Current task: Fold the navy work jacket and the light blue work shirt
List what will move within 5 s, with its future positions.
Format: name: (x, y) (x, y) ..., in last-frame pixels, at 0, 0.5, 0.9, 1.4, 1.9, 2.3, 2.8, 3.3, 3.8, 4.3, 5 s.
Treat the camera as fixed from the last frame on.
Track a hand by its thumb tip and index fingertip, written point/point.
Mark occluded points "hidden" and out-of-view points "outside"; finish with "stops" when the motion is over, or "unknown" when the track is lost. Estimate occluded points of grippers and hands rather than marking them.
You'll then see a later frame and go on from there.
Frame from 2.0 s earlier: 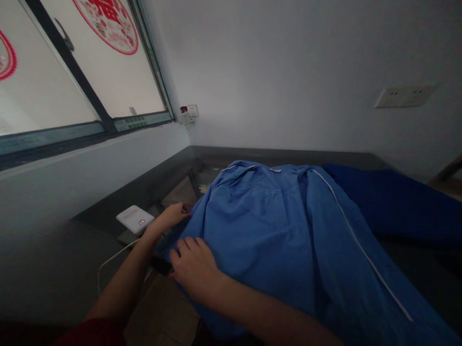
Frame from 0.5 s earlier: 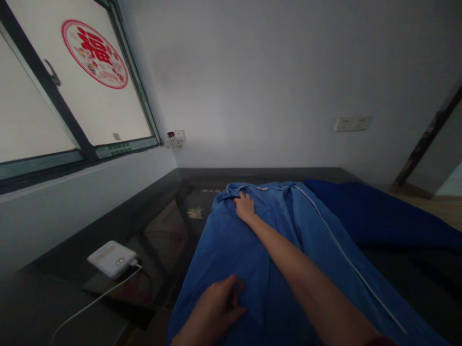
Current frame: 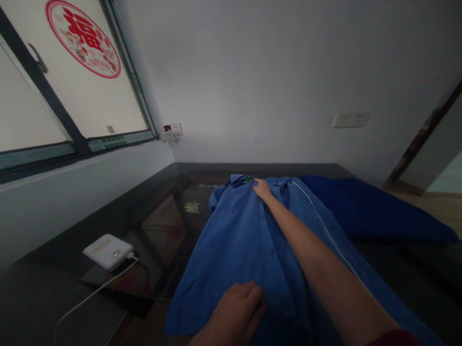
light blue work shirt: (263, 255) (265, 256) (263, 254) (252, 253) (255, 248) (255, 243) (260, 241) (257, 245) (255, 245) (264, 252) (258, 251)
left hand: (260, 310)/(265, 312) (229, 241)/(233, 240) (213, 209)/(211, 203) (187, 180)/(189, 178) (227, 191)/(232, 187) (322, 212)/(329, 209) (320, 211)/(314, 202) (316, 207)/(315, 192) (274, 181)/(277, 182) (262, 219)/(264, 210) unknown
right hand: (255, 188)/(253, 181) (265, 201)/(261, 195) (250, 256)/(246, 237) (233, 274)/(226, 246) (339, 265)/(331, 252) (390, 298)/(387, 287) (408, 304)/(389, 283) (298, 297)/(279, 287) (280, 329)/(265, 309) (378, 301)/(371, 309) (370, 303)/(380, 322)

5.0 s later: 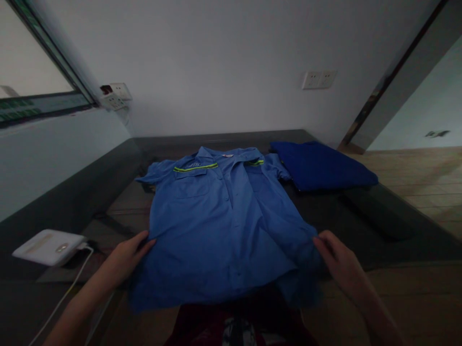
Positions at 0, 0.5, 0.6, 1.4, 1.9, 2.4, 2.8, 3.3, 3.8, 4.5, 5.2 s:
right hand: (312, 239)/(317, 250) (339, 201)/(337, 205) (334, 207)/(333, 210) (287, 179)/(282, 174) (295, 142)/(288, 141) (309, 163)/(300, 162) (245, 201)/(239, 201) (238, 224)/(234, 208) (240, 229)/(234, 212) (247, 170)/(246, 173) (236, 167)/(241, 159)

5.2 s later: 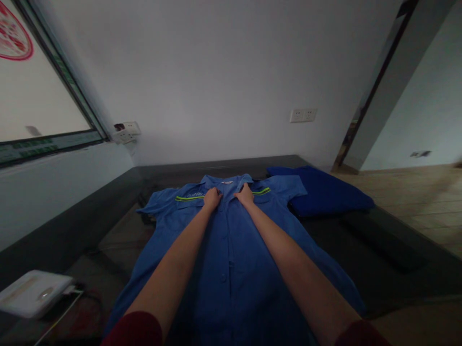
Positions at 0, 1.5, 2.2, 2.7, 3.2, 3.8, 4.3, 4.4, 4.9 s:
left hand: (222, 195)/(219, 193) (225, 203)/(226, 203) (224, 202)/(225, 202) (225, 203)/(227, 202) stops
right hand: (236, 194)/(241, 185) (233, 203)/(229, 199) (230, 197)/(228, 201) (231, 200)/(228, 202) (232, 201)/(231, 203) (232, 201)/(231, 202) stops

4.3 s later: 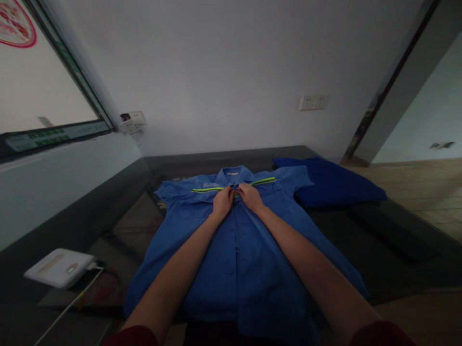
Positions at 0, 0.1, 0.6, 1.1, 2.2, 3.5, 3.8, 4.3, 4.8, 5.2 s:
left hand: (233, 192)/(234, 193) (234, 191)/(233, 194) (233, 191)/(233, 193) (232, 191)/(232, 193) (229, 189)/(230, 189) (233, 191)/(233, 190) (228, 190)/(228, 185) (227, 192)/(225, 185) (228, 196)/(229, 193) (229, 205)/(227, 203)
right hand: (237, 190)/(237, 193) (237, 190)/(238, 193) (237, 188)/(239, 190) (236, 189)/(239, 191) (238, 189)/(231, 186) (239, 187)/(238, 188) (246, 186)/(242, 185) (241, 193)/(242, 183) (236, 197)/(237, 194) (241, 198)/(239, 197)

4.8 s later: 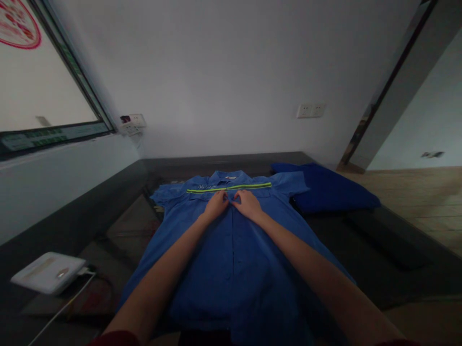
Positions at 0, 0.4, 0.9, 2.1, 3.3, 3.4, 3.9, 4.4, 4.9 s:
left hand: (226, 200)/(227, 197) (227, 209)/(225, 207) (229, 207)/(228, 207) (232, 204)/(232, 204) (231, 206)/(232, 206) (230, 206)/(233, 207) (229, 208)/(234, 208) (228, 207)/(231, 210) (232, 207)/(230, 210)
right hand: (234, 202)/(235, 198) (239, 203)/(237, 202) (237, 201)/(239, 200) (237, 202)/(234, 200) (236, 206)/(234, 207) stops

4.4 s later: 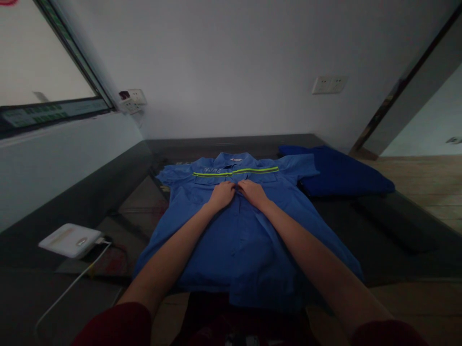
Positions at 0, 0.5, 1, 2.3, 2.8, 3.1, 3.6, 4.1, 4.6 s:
left hand: (233, 189)/(236, 191) (237, 188)/(235, 192) (236, 186)/(234, 188) (236, 184)/(237, 185) stops
right hand: (240, 190)/(239, 189) (240, 189)/(240, 190) (240, 187)/(242, 188) (241, 183)/(242, 186) (239, 184)/(240, 187) (237, 187)/(239, 187) (241, 181)/(245, 183) (241, 181)/(244, 186) (246, 186)/(251, 183)

